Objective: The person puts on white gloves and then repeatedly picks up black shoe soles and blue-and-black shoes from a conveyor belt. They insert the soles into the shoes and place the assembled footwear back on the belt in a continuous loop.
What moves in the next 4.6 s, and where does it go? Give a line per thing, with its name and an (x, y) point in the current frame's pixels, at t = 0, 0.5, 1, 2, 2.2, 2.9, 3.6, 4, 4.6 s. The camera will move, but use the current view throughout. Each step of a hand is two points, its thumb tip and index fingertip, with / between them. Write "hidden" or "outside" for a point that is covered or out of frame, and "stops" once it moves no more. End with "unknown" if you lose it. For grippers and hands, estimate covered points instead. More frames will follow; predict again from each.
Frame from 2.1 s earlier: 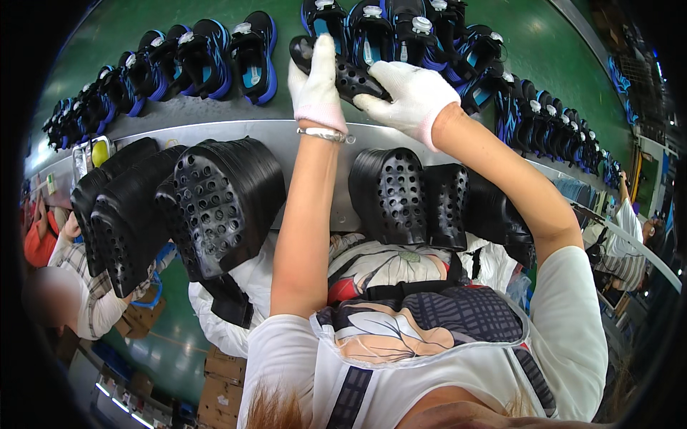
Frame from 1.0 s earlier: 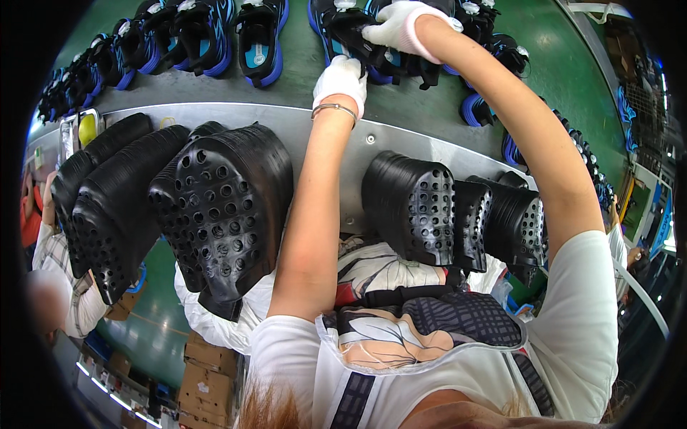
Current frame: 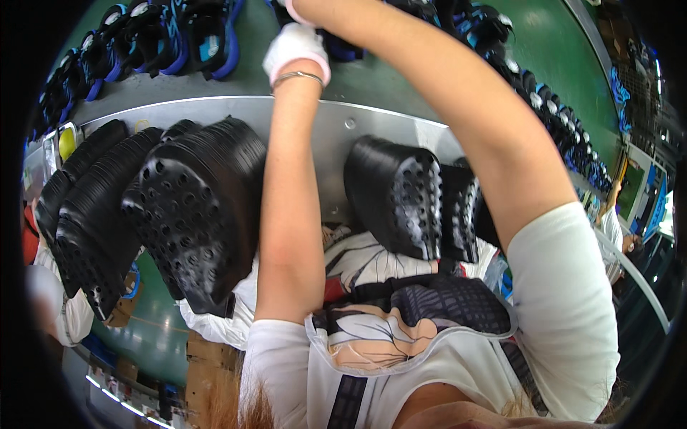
black perforated shoe insert: hidden (432, 208) (456, 175) (337, 32) (322, 35) (299, 25) hidden hidden hidden
black and blue sneaker: (283, 13) (242, 45) (211, 25) stops
black and blue sneaker: (343, 45) (343, 45) (343, 45) outside (295, 2) (279, 13) (266, 14) outside outside
left hand: (307, 39)/(298, 40) (271, 61)/(259, 45) (299, 110)/(290, 98) (314, 45)/(308, 27) (313, 50)/(308, 38) (318, 56)/(311, 50) (312, 50)/(304, 52) (299, 20)/(279, 30) (273, 2)/outside
right hand: outside (419, 232)/(425, 196) (399, 240)/(410, 209) (357, 53)/(385, 49) (340, 46)/(366, 37) (329, 25)/(341, 18) (292, 20)/(290, 16) (284, 7)/outside (400, 47)/(407, 35)

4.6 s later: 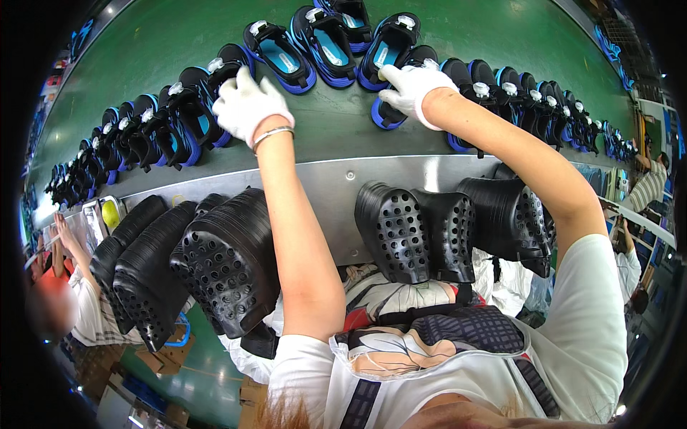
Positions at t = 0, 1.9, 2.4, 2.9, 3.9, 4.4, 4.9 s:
black perforated shoe insert: hidden hidden (562, 204) (562, 204) (541, 189) (530, 126) (286, 143)
black and blue sneaker: (229, 77) (201, 99) stops
black and blue sneaker: (279, 57) (293, 65) (294, 85) (271, 88) stops
left hand: (264, 81)/(245, 73) (315, 68)/(302, 80) (317, 122)/(306, 105) (307, 153)/(297, 135) (308, 178)/(298, 166) (392, 136)/(368, 103) (261, 144)/(279, 126)
right hand: (383, 96)/(389, 80) (468, 91)/(470, 75) (564, 171)/(559, 160) (532, 252)/(534, 223) (549, 211)/(551, 199) (550, 169)/(554, 148) (308, 180)/(332, 147)

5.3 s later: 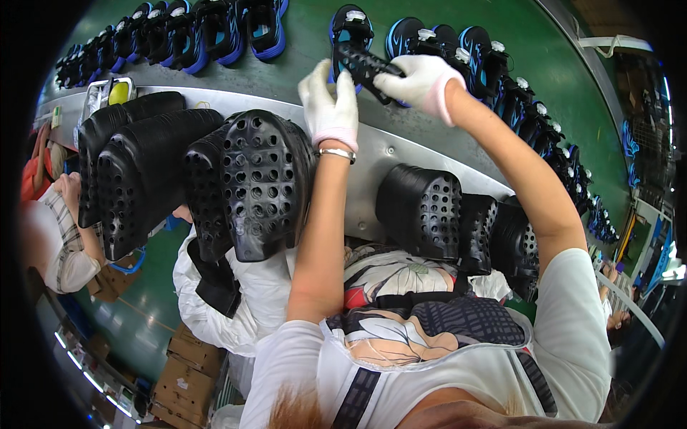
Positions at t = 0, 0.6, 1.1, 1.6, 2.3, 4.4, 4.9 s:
black perforated shoe insert: (367, 71) (357, 38) hidden hidden hidden hidden hidden
black and blue sneaker: (350, 36) (350, 32) (347, 30) (278, 31) (297, 53) (190, 19) (190, 19)
black and blue sneaker: (407, 43) (407, 43) (407, 43) (407, 43) (407, 43) (293, 36) (308, 32)
left hand: (346, 74)/(328, 65) (380, 77)/(372, 67) (375, 80)/(366, 62) (336, 89)/(297, 67) (337, 85)/(319, 77) (326, 57)/(305, 45) (362, 30)/(349, 17)
right hand: (375, 84)/(392, 93) (365, 53)/(370, 49) (356, 43)/(370, 39) (282, 54)/(287, 45) (308, 50)/(308, 43) (563, 235)/(560, 217) (530, 258)/(538, 245)

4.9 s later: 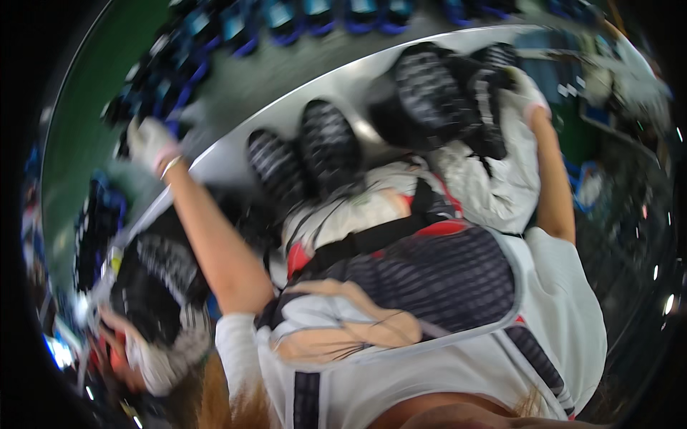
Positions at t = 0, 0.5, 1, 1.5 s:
black perforated shoe insert: (498, 58) (502, 55) (493, 2) (175, 146)
left hand: (143, 125)/(136, 123) (257, 193)/(241, 182) (220, 191)/(213, 170) (139, 158)/(146, 139)
right hand: (503, 89)/(501, 68) (505, 83)/(508, 61) (502, 42)/(501, 3) (176, 165)/(169, 127)

